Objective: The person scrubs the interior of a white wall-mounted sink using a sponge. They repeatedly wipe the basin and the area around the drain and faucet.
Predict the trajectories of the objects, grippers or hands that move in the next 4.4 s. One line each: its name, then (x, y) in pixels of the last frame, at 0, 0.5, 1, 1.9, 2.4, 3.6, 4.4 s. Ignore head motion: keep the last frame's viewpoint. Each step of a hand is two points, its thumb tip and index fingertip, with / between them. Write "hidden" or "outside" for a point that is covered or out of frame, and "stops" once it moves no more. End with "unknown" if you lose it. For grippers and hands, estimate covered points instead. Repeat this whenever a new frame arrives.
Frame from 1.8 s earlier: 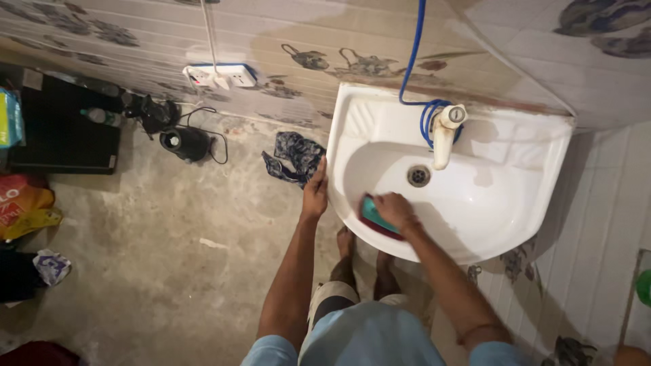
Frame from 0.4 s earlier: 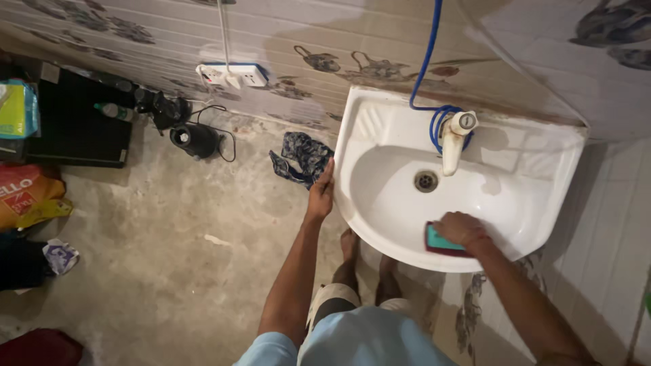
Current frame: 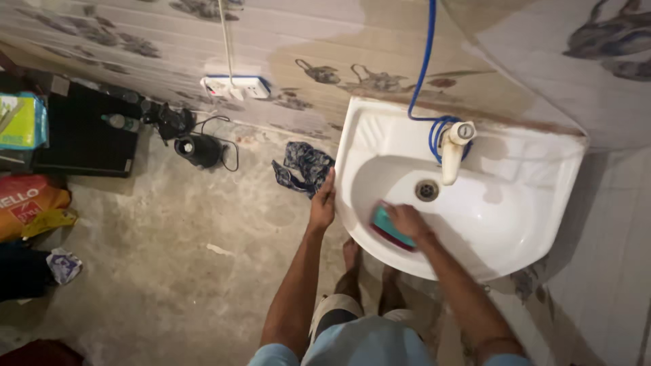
teal scrubber with maroon pad: (394, 227) (382, 222) (425, 237) (424, 248) (392, 238) (428, 242) (474, 229)
right hand: (386, 209)/(383, 204) (374, 210)/(378, 202) (408, 228)/(413, 223) (408, 240)/(414, 239) (381, 226)/(387, 223) (413, 236)/(418, 230) (447, 232)/(458, 231)

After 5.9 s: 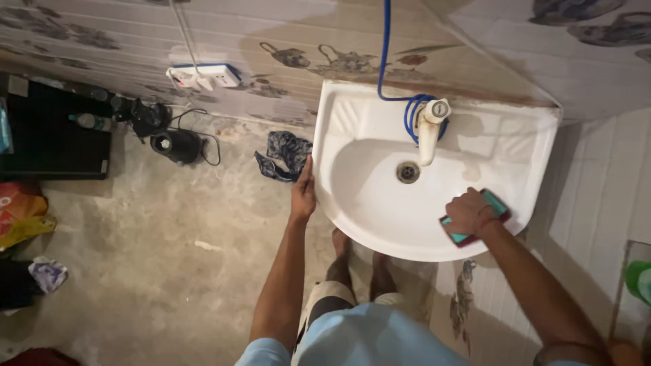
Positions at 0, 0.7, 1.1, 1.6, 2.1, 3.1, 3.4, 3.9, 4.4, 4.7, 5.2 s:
teal scrubber with maroon pad: (475, 217) (374, 211) (451, 203) (403, 201) (418, 178) (391, 188) (410, 226) (393, 221) (355, 197) (396, 223) (390, 210)
right hand: (448, 226)/(459, 222) (360, 198)/(368, 200) (424, 203)/(439, 204) (387, 199)/(398, 200) (402, 167)/(410, 170) (378, 191)/(384, 188) (396, 221)/(404, 221) (381, 211)/(387, 212) (357, 187)/(360, 180) (393, 215)/(391, 206) (385, 203)/(385, 192)

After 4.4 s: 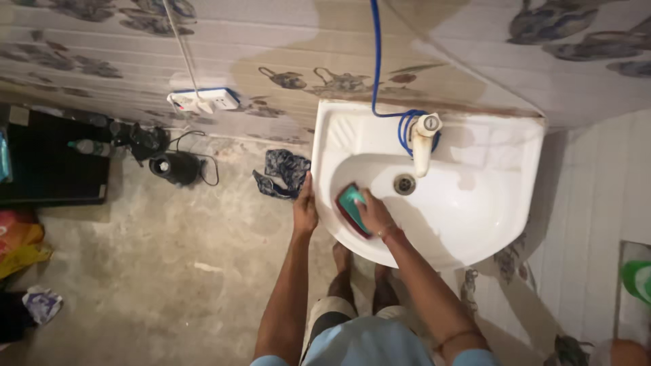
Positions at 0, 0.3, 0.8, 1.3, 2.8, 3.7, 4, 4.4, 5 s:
teal scrubber with maroon pad: (356, 210) (397, 235) (391, 223) (371, 222) (368, 221) (372, 218) (355, 212) (350, 211) (415, 227)
right hand: (357, 201)/(360, 194) (394, 228)/(391, 218) (386, 216)/(385, 205) (369, 213)/(366, 202) (367, 212)/(368, 202) (367, 213)/(364, 199) (354, 205)/(352, 193) (349, 204)/(348, 195) (403, 223)/(400, 212)

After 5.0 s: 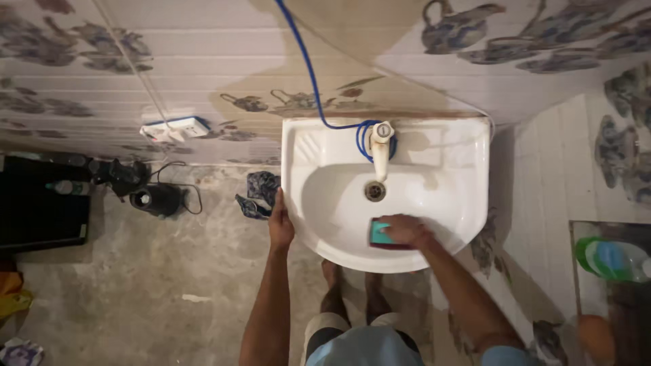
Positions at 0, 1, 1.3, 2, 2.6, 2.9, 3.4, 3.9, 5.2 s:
teal scrubber with maroon pad: (394, 234) (383, 239) (430, 202) (328, 212) (427, 233) (446, 211) (323, 217) (404, 248) (339, 229)
right hand: (382, 231)/(378, 221) (377, 236)/(371, 226) (419, 209)/(412, 205) (330, 208)/(331, 197) (418, 233)/(411, 224) (430, 214)/(427, 216) (327, 211)/(330, 201) (390, 242)/(388, 234) (334, 220)/(335, 212)

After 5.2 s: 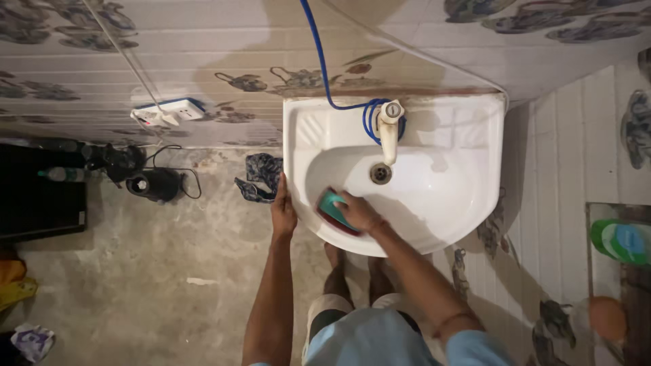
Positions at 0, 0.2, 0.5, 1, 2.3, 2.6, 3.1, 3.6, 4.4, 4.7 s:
teal scrubber with maroon pad: (342, 212) (399, 224) (435, 210) (330, 202) (355, 191) (409, 179) (372, 192) (393, 209) (399, 227) (452, 182)
right hand: (337, 203)/(337, 195) (384, 217)/(386, 214) (418, 209)/(427, 208) (330, 189)/(335, 193) (348, 185)/(355, 180) (394, 178)/(399, 173) (363, 192)/(368, 186) (380, 205)/(386, 201) (385, 219)/(390, 218) (432, 197)/(437, 194)

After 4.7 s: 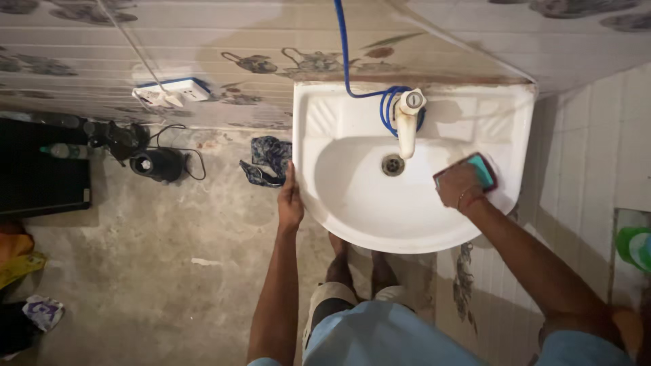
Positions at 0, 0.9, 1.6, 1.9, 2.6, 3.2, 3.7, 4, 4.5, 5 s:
teal scrubber with maroon pad: (466, 178) (369, 211) (463, 202) (404, 203) (446, 179) (434, 160) (395, 150) (369, 148) (434, 153) (400, 149)
right hand: (444, 192)/(449, 189) (362, 199)/(363, 198) (440, 203)/(441, 201) (389, 198)/(402, 200) (423, 182)/(431, 183) (411, 172)/(417, 164) (374, 163)/(381, 156) (355, 165)/(359, 157) (411, 167)/(418, 164) (380, 164)/(387, 159)

